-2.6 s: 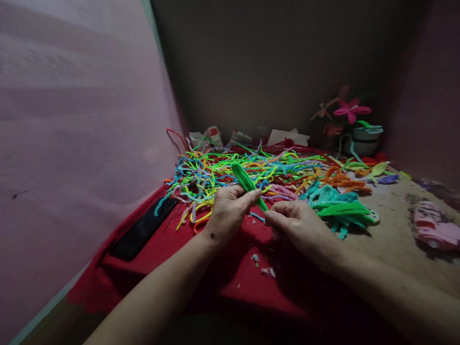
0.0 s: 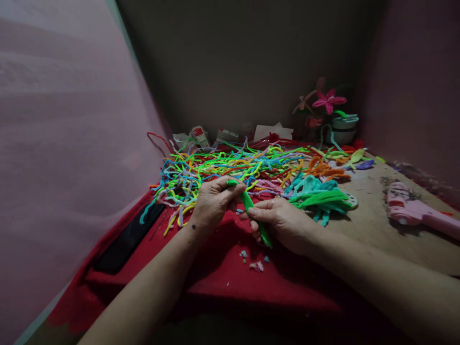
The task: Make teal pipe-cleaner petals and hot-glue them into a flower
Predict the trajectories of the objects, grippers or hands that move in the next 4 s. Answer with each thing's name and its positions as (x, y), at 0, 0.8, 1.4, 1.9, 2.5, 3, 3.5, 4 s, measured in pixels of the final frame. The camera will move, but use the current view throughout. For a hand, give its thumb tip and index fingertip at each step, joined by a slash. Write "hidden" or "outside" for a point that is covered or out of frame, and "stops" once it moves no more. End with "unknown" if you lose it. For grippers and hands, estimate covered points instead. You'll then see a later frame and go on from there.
green pipe-cleaner leaf: (249, 205) (268, 221) (260, 187) (320, 184) (317, 166) (305, 177) (297, 164) (296, 167)
bunch of green pipe-cleaner leaves: (323, 198) (323, 198) (323, 198) (323, 198) (319, 177) (316, 180) (311, 170) (303, 172)
left hand: (248, 186)/(243, 193) (249, 188)/(247, 196) (262, 191)/(257, 200) (309, 202)/(299, 198) (306, 195)/(301, 193) (306, 194)/(301, 197) (301, 184)/(293, 189) (299, 187)/(294, 190)
right hand: (248, 212)/(250, 226) (249, 211)/(250, 223) (254, 199)/(256, 216) (245, 265)/(255, 270) (253, 260)/(264, 263) stops

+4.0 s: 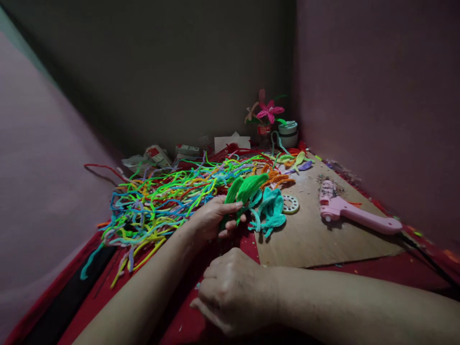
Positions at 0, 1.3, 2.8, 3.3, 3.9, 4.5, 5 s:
green pipe-cleaner leaf: (234, 192) (227, 206) hidden hidden hidden hidden hidden
bunch of green pipe-cleaner leaves: (251, 188) (254, 201) stops
pile of multicolored pipe cleaners: (178, 196) (178, 196) (160, 185) (164, 182) stops
yellow and red scissors: hidden (129, 277) (148, 232) (143, 207) (168, 235) hidden hidden
left hand: (245, 207)/(243, 209) (118, 329)/(131, 327) (144, 234)/(158, 222) (144, 210)/(150, 202) (168, 237)/(179, 234) (228, 207)/(233, 208) (228, 211)/(230, 214)
right hand: (193, 309)/(211, 304) (202, 302)/(215, 312) (197, 177)/(187, 173) (203, 191)/(189, 172) (206, 160)/(188, 161) (204, 164)/(188, 163) (208, 161)/(190, 163)

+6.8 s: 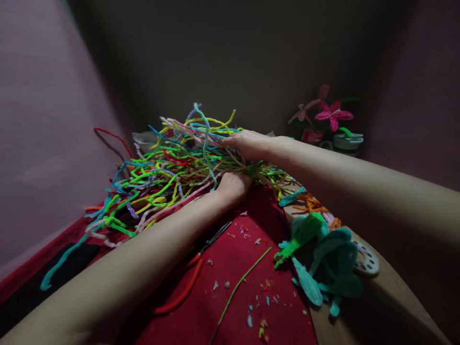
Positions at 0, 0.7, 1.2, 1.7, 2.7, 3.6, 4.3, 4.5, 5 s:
plain dark wire stem: hidden hidden hidden hidden hidden (185, 190) (237, 271) stops
right hand: (235, 155)/(221, 150) (241, 162)/(226, 160) (238, 170)/(224, 161) (239, 163)/(224, 158) (243, 160)/(225, 157) (242, 165)/(230, 164) (238, 174)/(222, 166) (241, 162)/(226, 158) (241, 155)/(228, 154)

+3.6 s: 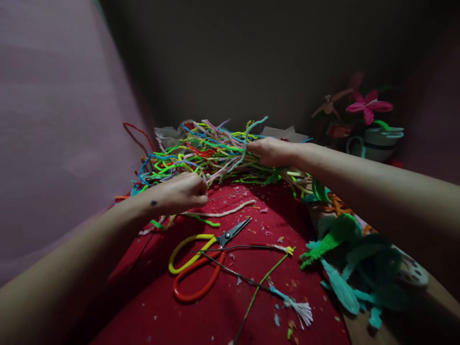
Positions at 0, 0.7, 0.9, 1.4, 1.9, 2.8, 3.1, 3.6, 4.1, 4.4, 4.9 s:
plain dark wire stem: (205, 183) (257, 265) stops
yellow-handled pliers: hidden hidden hidden hidden hidden hidden hidden hidden (182, 194) (182, 194) (171, 192)
left hand: (207, 199)/(199, 206) (217, 197)/(220, 197) (216, 186)/(222, 177) (228, 180)/(232, 176) unknown
right hand: (262, 160)/(249, 159) (258, 169)/(241, 161) (262, 157)/(245, 152) (263, 149)/(248, 148) (265, 148)/(249, 147) (263, 147)/(246, 144) (260, 145)/(242, 138) (262, 150)/(242, 142) (253, 173)/(248, 170) (209, 187)/(215, 188) (207, 187)/(209, 190)

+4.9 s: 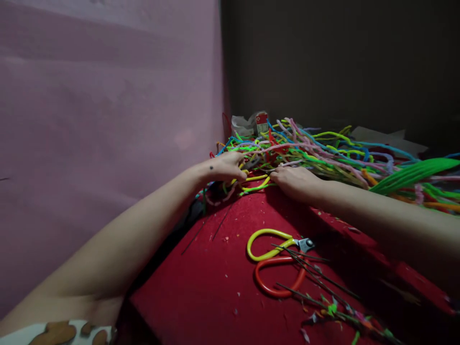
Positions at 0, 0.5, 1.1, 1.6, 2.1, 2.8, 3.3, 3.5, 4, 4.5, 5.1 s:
pile of multicolored pipe cleaners: (291, 152) (292, 151) (279, 143) (274, 141) (275, 138) (271, 141) (276, 145) (282, 147) (279, 150) (274, 151) (273, 147)
yellow-handled pliers: (241, 175) (235, 156) (241, 194) (241, 194) (241, 194) (241, 194) (241, 194) (241, 194) (251, 187) (251, 176) (240, 177)
left hand: (244, 180)/(243, 175) (234, 165)/(237, 163) (240, 179)/(240, 181) (231, 154)/(243, 145) (237, 159)/(244, 148) (233, 149)/(236, 147) unknown
right hand: (279, 180)/(277, 183) (278, 171)/(273, 171) (291, 145)/(290, 148) (292, 142)/(294, 146) (296, 137)/(295, 141) (292, 141)/(287, 140) (303, 138)/(296, 134) (315, 166)/(306, 140) (366, 167)/(340, 145) (336, 171)/(317, 147) (376, 136)/(362, 131)

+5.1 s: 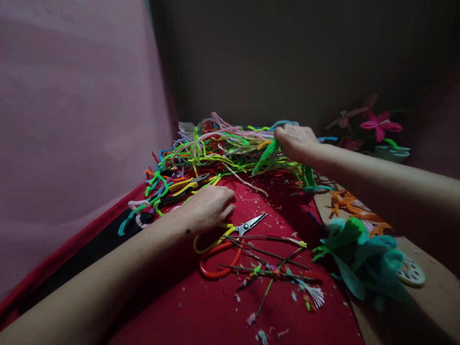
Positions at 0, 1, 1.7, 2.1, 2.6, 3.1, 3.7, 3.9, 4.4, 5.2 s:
yellow and red scissors: (229, 240) (229, 240) (229, 240) (229, 240) (229, 240) (230, 233) (212, 220) (215, 223) stops
wire stem with yellow tip: (270, 238) (270, 238) (270, 238) (270, 238) (270, 238) (270, 238) (270, 238) (273, 247) (259, 222) (294, 230)
plain dark wire stem: hidden hidden (325, 168) (336, 166) (311, 273) (252, 261) hidden hidden hidden hidden
left hand: (234, 207)/(231, 211) (230, 208)/(225, 212) (229, 207)/(225, 212) (233, 211)/(230, 214) (249, 249)/(244, 256) (247, 236)/(241, 229) (255, 241)/(254, 240) (254, 243)/(250, 249) (247, 230)/(244, 230) (296, 253)/(285, 259)
right hand: (282, 142)/(277, 139) (325, 153)/(324, 158) (332, 177)/(332, 180) (340, 156)/(338, 155) (273, 237)/(264, 240) (272, 298)/(252, 276) (254, 325)/(243, 307) (258, 320)/(245, 301) (255, 301)/(244, 282) (308, 232)/(304, 237)

